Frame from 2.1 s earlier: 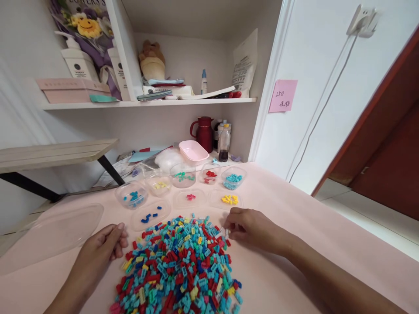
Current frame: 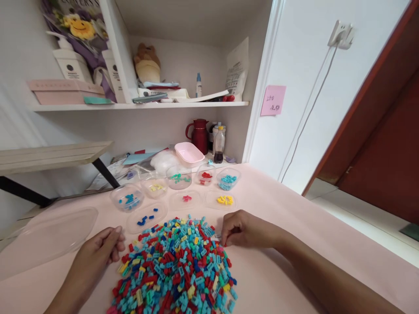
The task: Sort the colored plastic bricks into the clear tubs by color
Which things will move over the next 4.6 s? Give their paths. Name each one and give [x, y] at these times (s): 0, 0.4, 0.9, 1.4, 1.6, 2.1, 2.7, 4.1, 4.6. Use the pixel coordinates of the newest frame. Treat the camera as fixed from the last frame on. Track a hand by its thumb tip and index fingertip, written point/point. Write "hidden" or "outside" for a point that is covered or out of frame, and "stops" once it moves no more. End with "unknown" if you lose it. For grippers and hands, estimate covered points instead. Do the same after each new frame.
light blue plastic brick: [219, 240] [221, 182] hidden hidden hidden hidden hidden hidden hidden
right hand: [229, 246]/[223, 247] [214, 189]/[212, 191] [211, 191]/[208, 194] [217, 227]/[210, 223] [217, 230]/[210, 225] [218, 230]/[216, 227] [219, 227]/[218, 225] [213, 224]/[205, 225] [208, 241]/[197, 232]

